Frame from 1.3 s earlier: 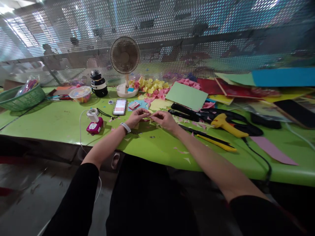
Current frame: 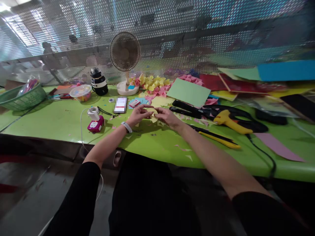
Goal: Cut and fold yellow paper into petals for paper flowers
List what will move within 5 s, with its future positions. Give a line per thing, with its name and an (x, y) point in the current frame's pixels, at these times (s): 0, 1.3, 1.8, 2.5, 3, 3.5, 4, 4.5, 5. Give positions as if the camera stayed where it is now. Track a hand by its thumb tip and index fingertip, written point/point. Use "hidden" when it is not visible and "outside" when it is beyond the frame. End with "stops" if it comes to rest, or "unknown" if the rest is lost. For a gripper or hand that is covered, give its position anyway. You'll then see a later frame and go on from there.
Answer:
right hand: (153, 116)/(151, 111) (156, 109)/(158, 110) (155, 111)/(157, 109) (154, 113)/(155, 113) (155, 113)/(156, 114) (154, 114)/(156, 114) (155, 115)/(155, 114) (155, 114)/(152, 113) (157, 112)/(153, 112)

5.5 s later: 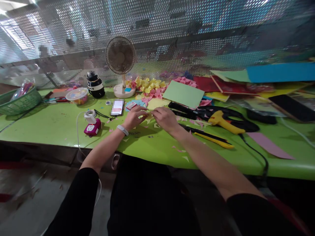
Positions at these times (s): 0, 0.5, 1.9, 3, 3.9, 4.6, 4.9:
left hand: (147, 116)/(148, 116) (147, 117)/(148, 116) (146, 114)/(148, 113) (146, 117)/(148, 117) (146, 109)/(147, 107) (146, 115)/(148, 111) (147, 115)/(149, 111)

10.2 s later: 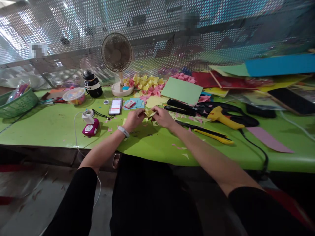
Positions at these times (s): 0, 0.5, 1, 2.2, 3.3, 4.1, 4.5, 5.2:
small yellow paper square: (125, 122) (125, 122) (125, 122) (125, 122) (131, 122) (138, 112) (131, 106) (137, 108)
black-handled scissors: hidden hidden hidden hidden (161, 118) (161, 116) (169, 114) (155, 111)
left hand: (144, 114)/(144, 116) (145, 115)/(145, 119) (146, 117)/(147, 117) (149, 112)/(145, 116) (130, 125)/(127, 120) (141, 112)/(138, 112) (136, 104)/(136, 103) (141, 112)/(137, 100)
right hand: (151, 114)/(149, 115) (149, 114)/(150, 117) (151, 115)/(149, 119) (150, 114)/(150, 116) (155, 112)/(154, 109) (164, 121)/(168, 120) (173, 119)/(176, 120) (153, 114)/(158, 115)

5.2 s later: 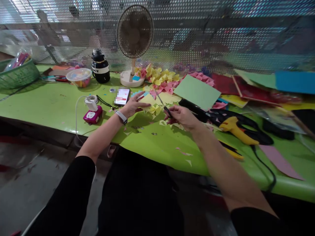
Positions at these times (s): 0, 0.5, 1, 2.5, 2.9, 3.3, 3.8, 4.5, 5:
small yellow paper square: (147, 101) (149, 112) (149, 108) (147, 108) (147, 108) (147, 108) (147, 109) stops
black-handled scissors: (165, 108) (164, 106) (170, 105) (166, 115) stops
left hand: (149, 106)/(147, 92) (154, 111)/(153, 108) (153, 110)/(152, 106) (151, 111)/(151, 109) (151, 111)/(151, 109) (151, 111)/(151, 110) (151, 111)/(151, 109) (151, 112)/(151, 110) (151, 114)/(151, 113)
right hand: (163, 111)/(167, 112) (160, 112)/(166, 108) (166, 112)/(170, 109) (167, 122)/(168, 122) stops

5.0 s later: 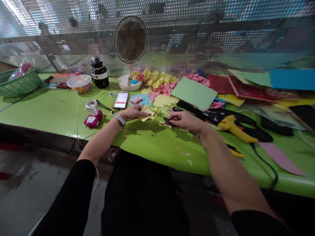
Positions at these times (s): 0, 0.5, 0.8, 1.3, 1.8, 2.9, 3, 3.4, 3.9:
small yellow paper square: (147, 113) (147, 115) (147, 117) (147, 116) (132, 114) hidden hidden hidden hidden
black-handled scissors: (163, 117) (163, 119) (162, 120) (162, 120) (173, 108) (171, 114) (171, 114) (170, 114) (169, 111)
thin yellow paper strip: hidden hidden hidden hidden hidden (151, 117) (153, 115) (156, 114) (158, 125)
left hand: (150, 116)/(150, 115) (151, 118)/(151, 117) (151, 120)/(152, 119) (151, 121)/(152, 120) (136, 115)/(132, 113) (150, 116)/(150, 117) (152, 115)/(151, 115) (155, 114)/(153, 112) (154, 127)/(155, 126)
right hand: (164, 125)/(167, 125) (163, 125)/(167, 125) (163, 126)/(165, 126) (161, 126)/(166, 127) (170, 113)/(175, 115) (171, 118)/(176, 119) (172, 118)/(176, 120) (171, 119)/(175, 120) (159, 126)/(165, 130)

